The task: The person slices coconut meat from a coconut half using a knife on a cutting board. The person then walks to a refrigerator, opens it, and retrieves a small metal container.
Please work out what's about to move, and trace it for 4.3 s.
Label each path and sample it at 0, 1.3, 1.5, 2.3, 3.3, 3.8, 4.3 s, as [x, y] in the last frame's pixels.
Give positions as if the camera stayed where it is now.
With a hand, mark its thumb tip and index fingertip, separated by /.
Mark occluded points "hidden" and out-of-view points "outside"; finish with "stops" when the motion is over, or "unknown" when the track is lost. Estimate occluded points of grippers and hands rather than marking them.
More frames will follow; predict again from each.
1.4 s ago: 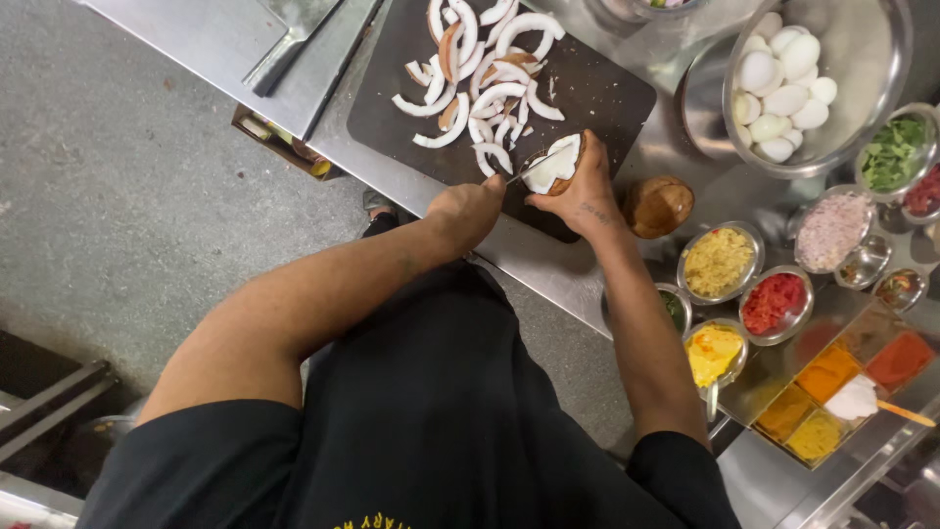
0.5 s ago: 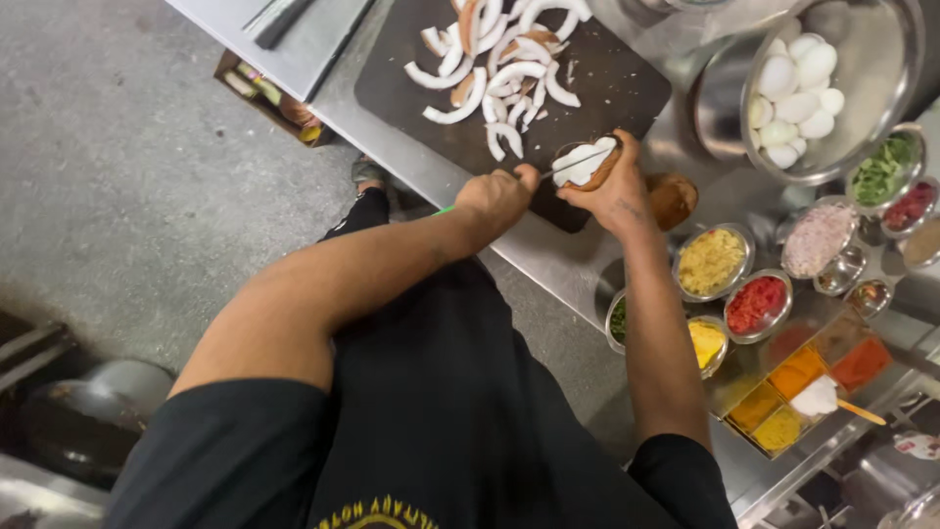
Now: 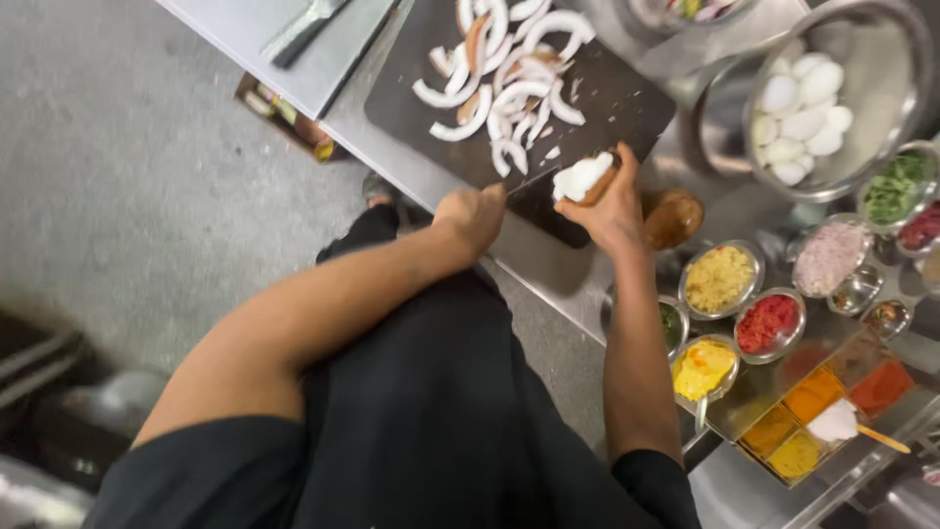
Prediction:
green-handled knife: [502, 195] [500, 194] [495, 194] [464, 181] [533, 196] [533, 197] [503, 198]
coconut half with white meat: [586, 179] [586, 198] [585, 196] [580, 195] [593, 184] [586, 183] [559, 182]
left hand: [488, 206]/[486, 193] [475, 208]/[477, 195] [489, 204]/[486, 187] [472, 187]/[457, 186] [507, 215]/[520, 196] [513, 211]/[515, 191] [471, 241]/[479, 214]
right hand: [560, 204]/[627, 138] [601, 193]/[601, 161] [600, 190]/[599, 159] [588, 165]/[592, 154] [572, 221]/[627, 155] [557, 213]/[621, 152] [531, 214]/[584, 144]

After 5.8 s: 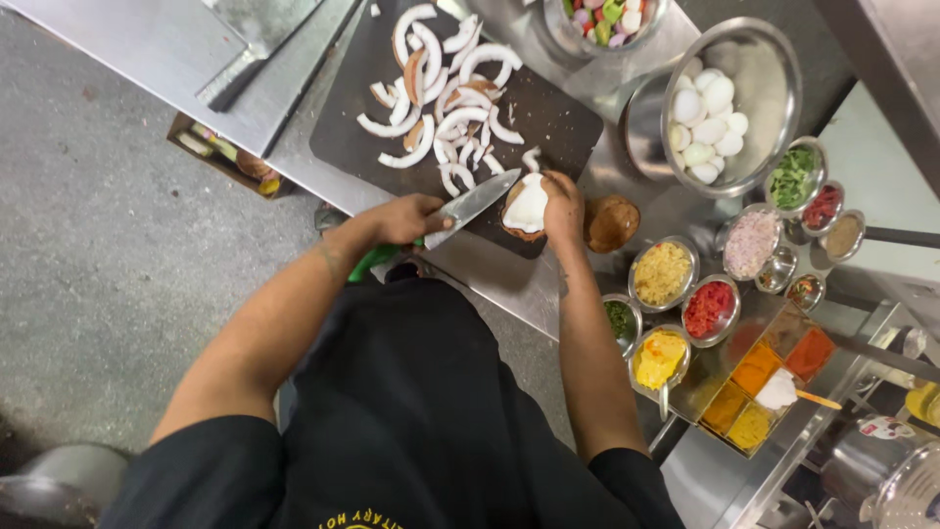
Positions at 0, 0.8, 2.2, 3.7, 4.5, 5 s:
green-handled knife: [441, 223] [430, 225] [476, 218] [450, 225] [487, 223] [478, 231]
coconut half with white meat: [527, 206] [535, 211] [544, 197] [546, 207] [529, 211] [522, 214]
left hand: [453, 221]/[444, 228] [424, 236]/[419, 224] [462, 231]/[467, 217] [435, 239]/[437, 227] [469, 243]/[472, 229] [462, 254]/[463, 235]
right hand: [544, 177]/[540, 170] [531, 211]/[567, 191] [526, 232]/[577, 166] [554, 224]/[574, 181] [508, 246]/[564, 185] [500, 241]/[558, 183]

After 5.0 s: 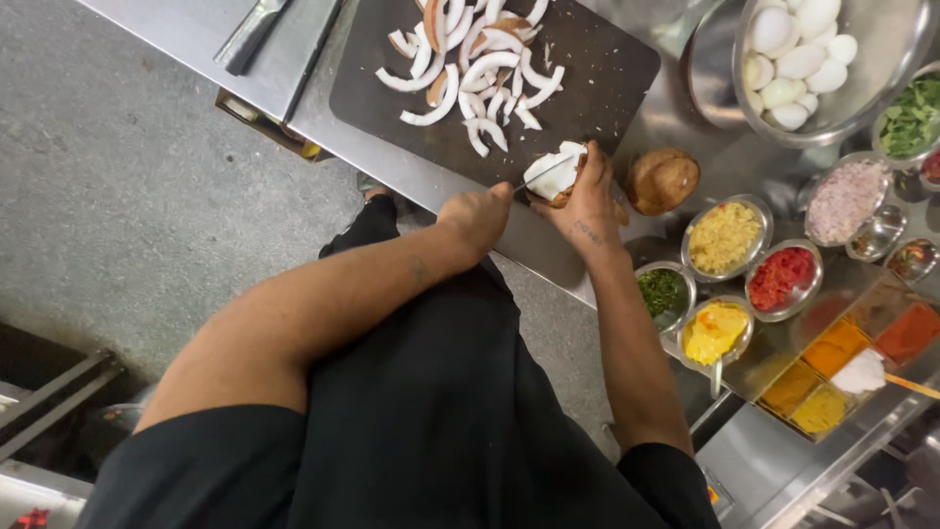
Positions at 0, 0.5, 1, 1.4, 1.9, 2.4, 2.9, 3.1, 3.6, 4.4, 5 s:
green-handled knife: [508, 194] [494, 194] [474, 201] [468, 202] [473, 199] [476, 205] [481, 199] [481, 192] [479, 180] [479, 180] [456, 215]
coconut half with white meat: [557, 173] [555, 178] [549, 180] [548, 181] [577, 174] [575, 175] [572, 179] [569, 177] [569, 173] [573, 170] [580, 146]
left hand: [491, 218]/[492, 198] [474, 212]/[485, 190] [471, 203]/[464, 195] [465, 212]/[458, 205] [474, 208]/[461, 193] [468, 218]/[464, 206] [472, 218]/[464, 204] [463, 217]/[463, 198] [461, 195]/[460, 182] [485, 193]/[470, 187] [463, 216]/[453, 223]
right hand: [532, 204]/[600, 137] [531, 210]/[595, 147] [515, 199]/[578, 155] [523, 210]/[587, 148] [592, 163]/[601, 141] [590, 162]/[601, 139] [584, 163]/[593, 141] [580, 161]/[591, 139] [580, 157]/[591, 132] [583, 156]/[591, 133] [598, 124]/[607, 113]

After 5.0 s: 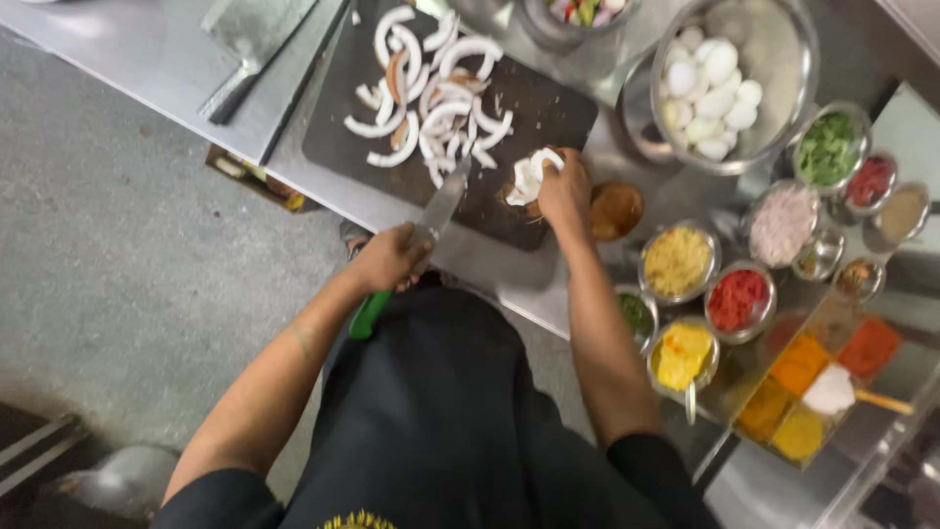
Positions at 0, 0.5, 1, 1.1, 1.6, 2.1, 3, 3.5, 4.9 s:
green-handled knife: [419, 244] [451, 238] [457, 203] [458, 200] [476, 202] [476, 200] [442, 193] [425, 206] [436, 221]
coconut half with white meat: [533, 181] [542, 195] [526, 199] [530, 199] [535, 198] [531, 196] [518, 196] [533, 201] [532, 202]
left hand: [425, 244]/[417, 252] [451, 246]/[443, 239] [441, 219]/[441, 206] [438, 217]/[442, 208] [463, 215]/[467, 204] [458, 215]/[464, 198] [447, 205]/[454, 192] [413, 210]/[417, 202] [432, 228]/[433, 216]
right hand: [547, 160]/[554, 152] [557, 175]/[572, 163] [547, 183]/[568, 170] [557, 181]/[572, 171] [565, 182]/[570, 173] [505, 226]/[559, 177] [487, 221]/[559, 177] [500, 213]/[564, 192] [499, 224]/[580, 187]

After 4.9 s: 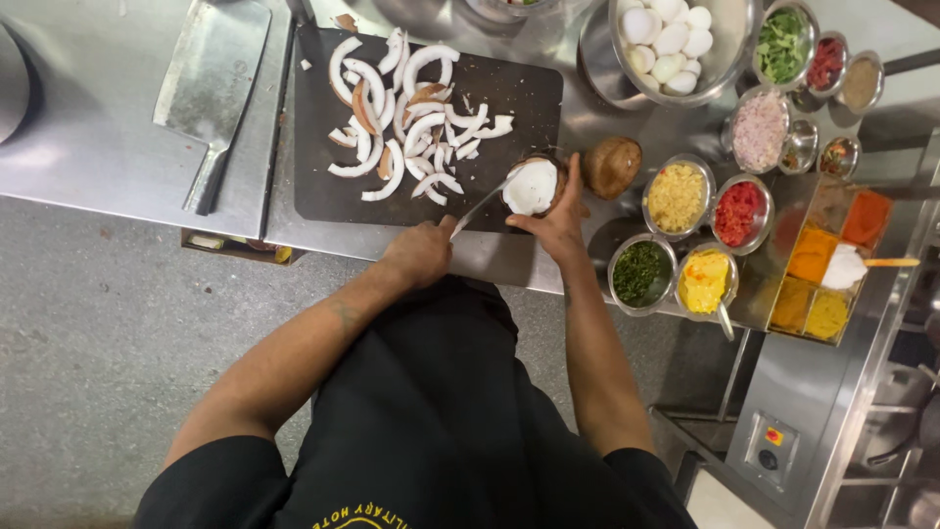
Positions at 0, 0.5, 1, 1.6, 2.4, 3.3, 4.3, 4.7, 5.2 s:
green-handled knife: [449, 235] [453, 234] [446, 228] [423, 230] [423, 227] [466, 215] [481, 214] [471, 224] [447, 224]
coconut half with white meat: [533, 187] [535, 176] [539, 167] [536, 177] [534, 181] [534, 174] [528, 187] [517, 186] [505, 191]
left hand: [449, 243]/[444, 231] [451, 247]/[446, 232] [442, 249]/[440, 233] [415, 246]/[416, 232] [417, 238]/[421, 220] [453, 232]/[455, 219] [469, 233]/[467, 221] [463, 238]/[460, 230] [441, 237]/[441, 227]
right hand: [509, 217]/[574, 158] [553, 168]/[565, 151] [556, 165]/[565, 155] [528, 190]/[568, 157] [557, 162]/[556, 143] [554, 147]/[551, 141] [516, 219]/[550, 154] [506, 217]/[541, 149] [491, 223]/[523, 151]

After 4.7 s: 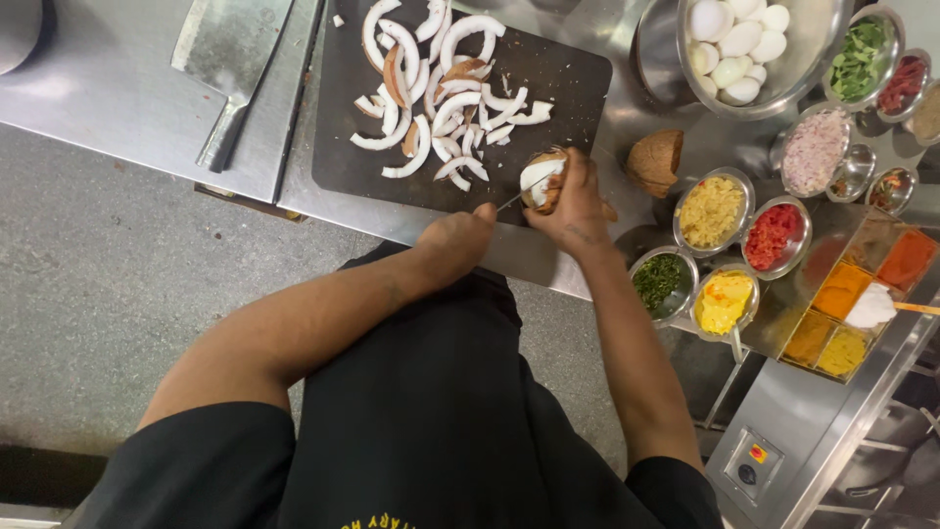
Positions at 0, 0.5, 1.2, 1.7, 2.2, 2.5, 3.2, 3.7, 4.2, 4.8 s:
green-handled knife: [491, 215] [466, 211] [488, 204] [478, 199] [473, 208] [501, 218] [492, 237] [505, 200] [472, 213] [457, 240]
coconut half with white meat: [545, 182] [532, 186] [551, 185] [541, 183] [538, 187] [562, 189] [564, 192] [575, 183] [573, 189] [557, 210]
left hand: [480, 228]/[479, 220] [458, 224]/[459, 213] [465, 225]/[482, 192] [463, 217]/[464, 208] [463, 220]/[464, 209] [487, 244]/[481, 226] [473, 271]/[468, 235] [483, 222]/[469, 217] [455, 237]/[447, 217] [446, 259]/[440, 242]
right hand: [528, 213]/[577, 146] [512, 218]/[557, 147] [521, 215]/[581, 145] [517, 217]/[574, 150] [519, 210]/[569, 141] [533, 220]/[590, 162] [534, 224]/[589, 164] [559, 210]/[586, 158] [558, 218]/[594, 162] [549, 240]/[576, 184]

